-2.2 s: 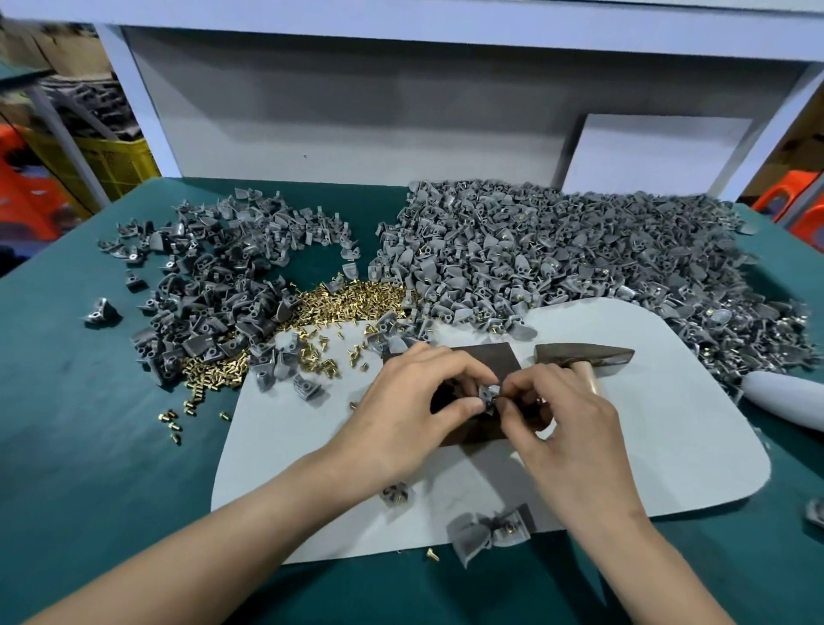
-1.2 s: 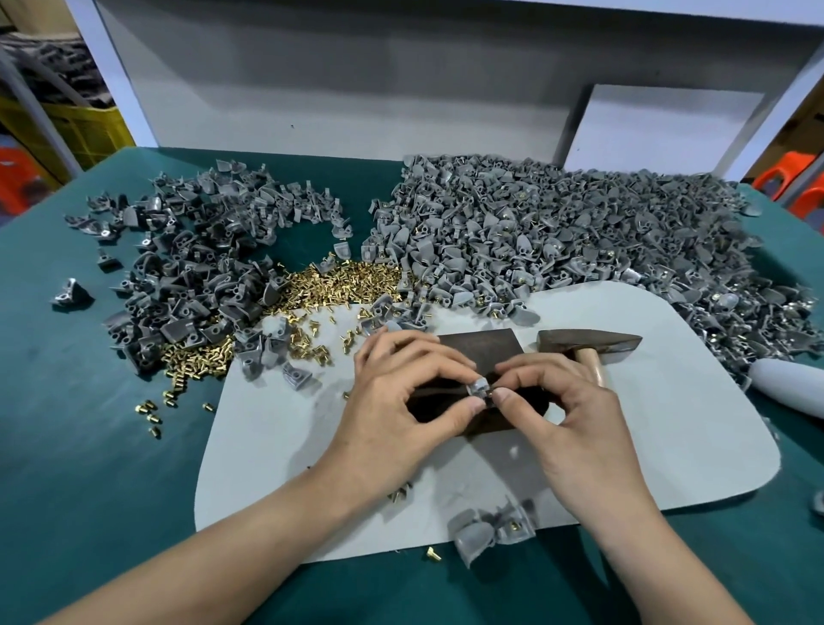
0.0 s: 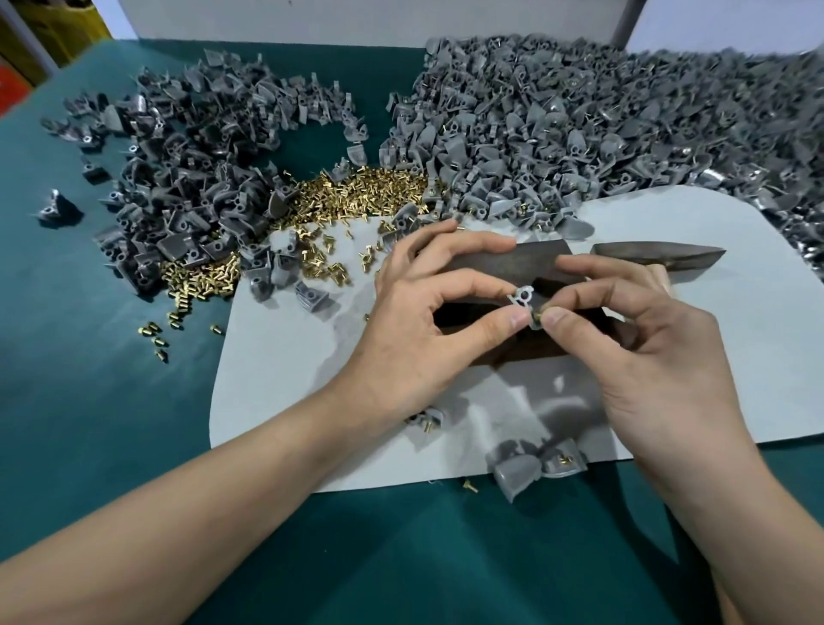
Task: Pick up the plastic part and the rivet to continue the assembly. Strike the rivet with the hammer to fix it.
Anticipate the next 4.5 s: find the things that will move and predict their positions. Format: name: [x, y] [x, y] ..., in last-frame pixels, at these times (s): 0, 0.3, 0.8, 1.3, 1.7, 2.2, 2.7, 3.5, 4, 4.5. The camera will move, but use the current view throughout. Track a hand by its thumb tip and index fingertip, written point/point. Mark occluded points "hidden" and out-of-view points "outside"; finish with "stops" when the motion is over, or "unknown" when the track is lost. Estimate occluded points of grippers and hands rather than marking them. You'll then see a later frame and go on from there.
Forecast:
hammer with wooden handle: [658, 272] [658, 272] [658, 272] [658, 272] [658, 272] [658, 272] [658, 272] [615, 271] [603, 264] [616, 251]
small brass rivet: [537, 316] [539, 312] [534, 315] [533, 317] [532, 313] [540, 311] [529, 297] [508, 295] stops
left hand: [524, 308]/[525, 294] [520, 310]/[528, 294] [522, 311]/[530, 291] [518, 311]/[529, 284] [517, 314]/[528, 290] [520, 311]/[528, 291] [512, 305]/[518, 282] [492, 302]/[492, 295] [490, 307]/[490, 301] [488, 304]/[494, 302]
right hand: [537, 315]/[544, 322] [540, 308]/[548, 320] [531, 311]/[540, 316] [531, 311]/[534, 315] [518, 316]/[533, 320] [539, 312]/[535, 306] [610, 288]/[652, 280] [607, 307]/[563, 267] [584, 290]/[539, 255] [596, 295]/[549, 274]

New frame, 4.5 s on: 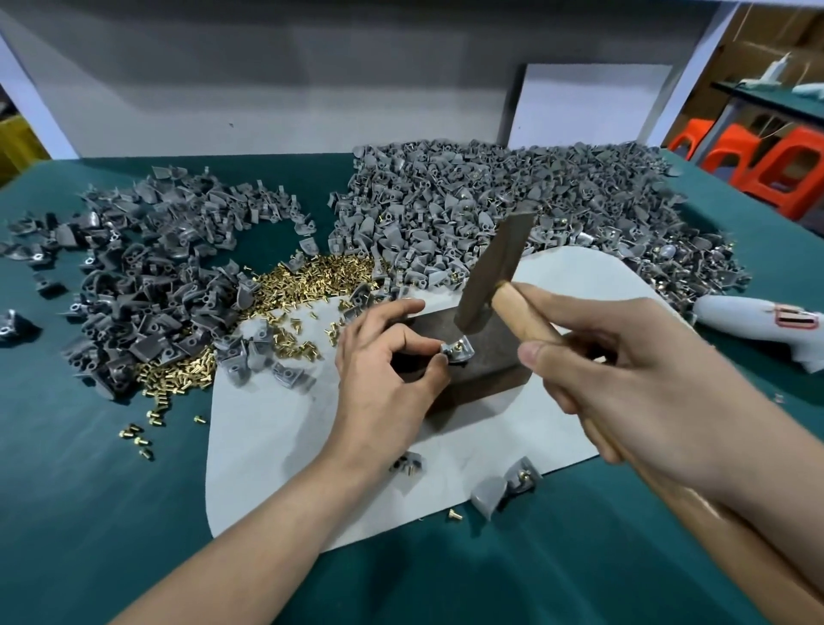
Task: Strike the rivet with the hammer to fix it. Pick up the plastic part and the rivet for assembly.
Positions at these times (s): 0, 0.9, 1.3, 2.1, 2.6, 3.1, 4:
hammer with wooden handle: [518, 311] [551, 242] [556, 307] [575, 309] [574, 323] [569, 317] [569, 317]
small gray plastic part: [458, 349] [458, 348] [459, 349] [393, 277] hidden hidden hidden
left hand: [441, 357]/[445, 355] [442, 355]/[441, 358] [445, 355]/[443, 358] [431, 262]/[432, 271] [238, 248]/[240, 242] [309, 210]/[310, 208] [303, 287]/[307, 287]
right hand: [513, 340]/[480, 331] [538, 270]/[515, 237] [559, 319]/[544, 316] [561, 331]/[552, 333] [557, 354]/[568, 309] [558, 354]/[567, 320] [549, 348]/[549, 309]

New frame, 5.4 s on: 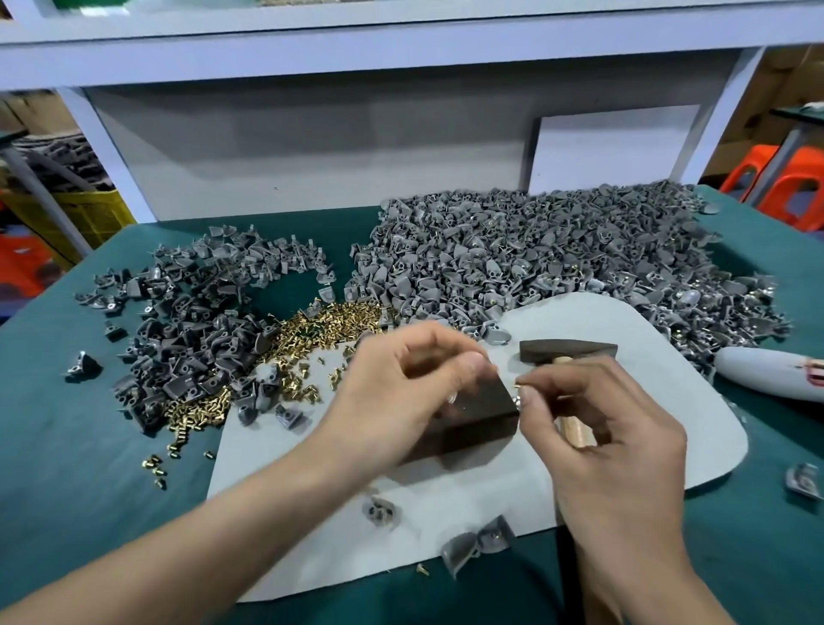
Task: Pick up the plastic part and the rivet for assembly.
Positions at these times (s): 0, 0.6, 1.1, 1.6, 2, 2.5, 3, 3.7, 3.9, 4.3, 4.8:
small gray plastic part: [453, 399] [462, 406] [462, 415] [464, 412] [453, 412] [447, 425] [451, 428] stops
small brass rivet: [519, 388] [465, 420] [464, 414] [457, 411] [452, 409] [444, 417] [444, 419] stops
left hand: [483, 373]/[491, 365] [454, 401]/[466, 385] [455, 401]/[461, 390] [457, 415]/[458, 376] [446, 396]/[446, 391] [443, 395]/[439, 409] [444, 398]/[436, 415] [443, 399]/[432, 416] [443, 399]/[433, 416] [444, 400]/[436, 415] [445, 402]/[431, 420]
right hand: [522, 388]/[518, 389] [467, 419]/[473, 429] [458, 407]/[467, 419] [469, 402]/[465, 405] [454, 408]/[454, 412] [445, 411]/[447, 418] [444, 416]/[448, 425] [439, 420]/[440, 426] stops

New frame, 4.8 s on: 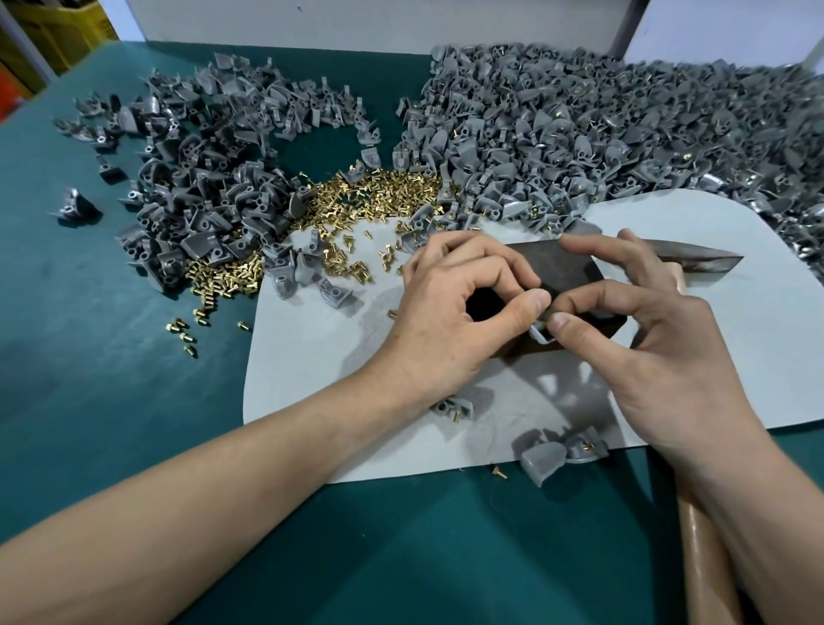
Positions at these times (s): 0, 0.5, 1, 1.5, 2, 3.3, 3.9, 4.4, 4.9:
right hand: [536, 319]/[549, 329] [548, 321]/[541, 318] [548, 319]/[545, 312] [547, 314]/[553, 314] [540, 322]/[550, 326] [537, 325]/[544, 331] [551, 310]/[547, 304] [534, 343]/[539, 315] [566, 309]/[576, 292]

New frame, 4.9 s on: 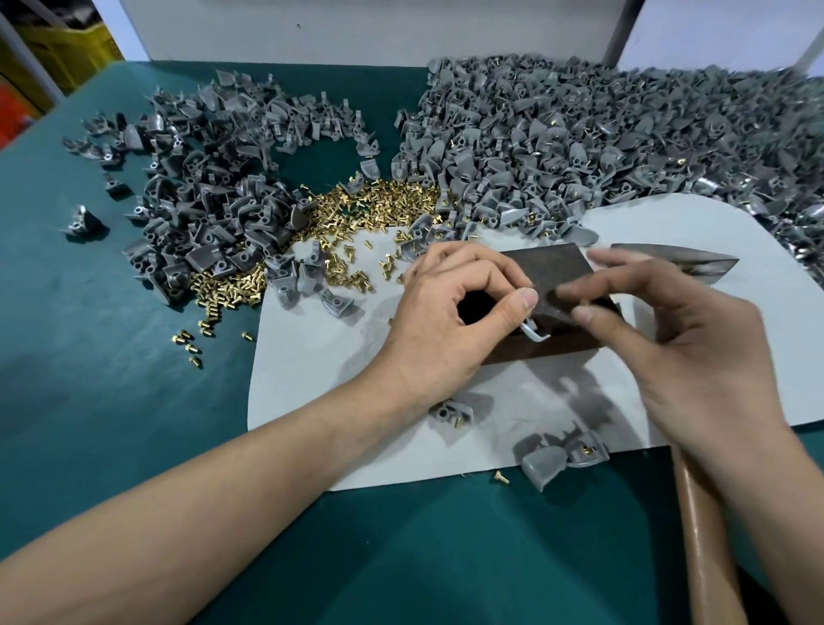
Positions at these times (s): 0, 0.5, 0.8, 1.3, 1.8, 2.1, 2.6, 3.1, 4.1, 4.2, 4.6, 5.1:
small brass rivet: hidden [542, 317] [538, 325] [535, 327] stops
right hand: [562, 314]/[571, 298] [538, 327]/[553, 309] [536, 327]/[540, 319] [532, 321]/[537, 321] [538, 321]/[537, 323] [534, 328]/[542, 324] [535, 325]/[540, 325] [530, 327]/[541, 327] [548, 332]/[539, 334] [550, 333]/[539, 334] [550, 331]/[542, 331] [543, 333]/[541, 338]

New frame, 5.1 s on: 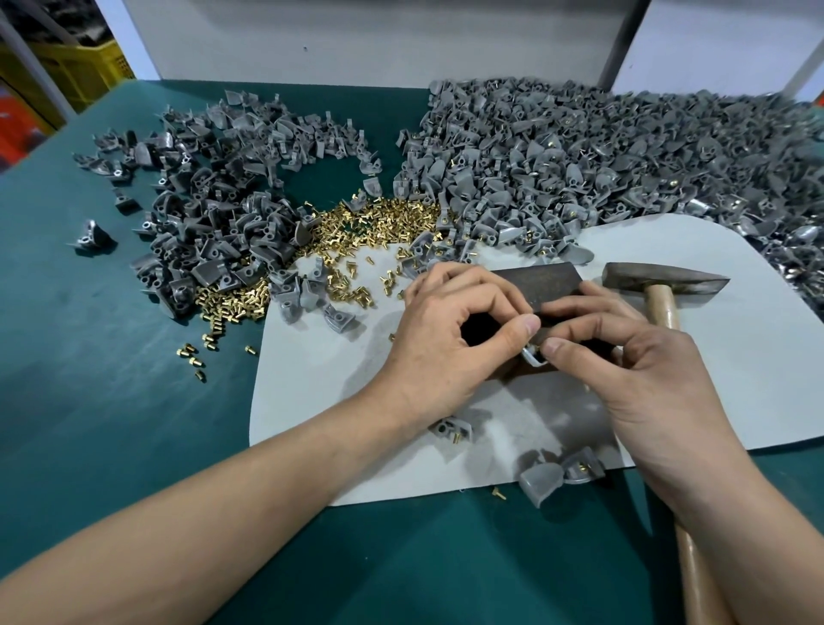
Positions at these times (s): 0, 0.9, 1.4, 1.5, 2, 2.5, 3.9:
small gray plastic part: [533, 356] [534, 355] [534, 356] [531, 357] [524, 335] [539, 327] [544, 316]
small brass rivet: [537, 348] [538, 347] [537, 339] [537, 337] [536, 328] [547, 329] [551, 323]
left hand: [536, 320]/[523, 336] [539, 319]/[528, 334] [541, 321]/[523, 340] [539, 318]/[523, 338] [528, 303]/[523, 320] [540, 320]/[543, 299] [552, 328]/[557, 283]
right hand: [540, 350]/[539, 354] [533, 348]/[539, 359] [542, 348]/[535, 356] [546, 346]/[534, 352] [518, 352]/[528, 329] [543, 331]/[552, 330] [543, 325]/[554, 331]

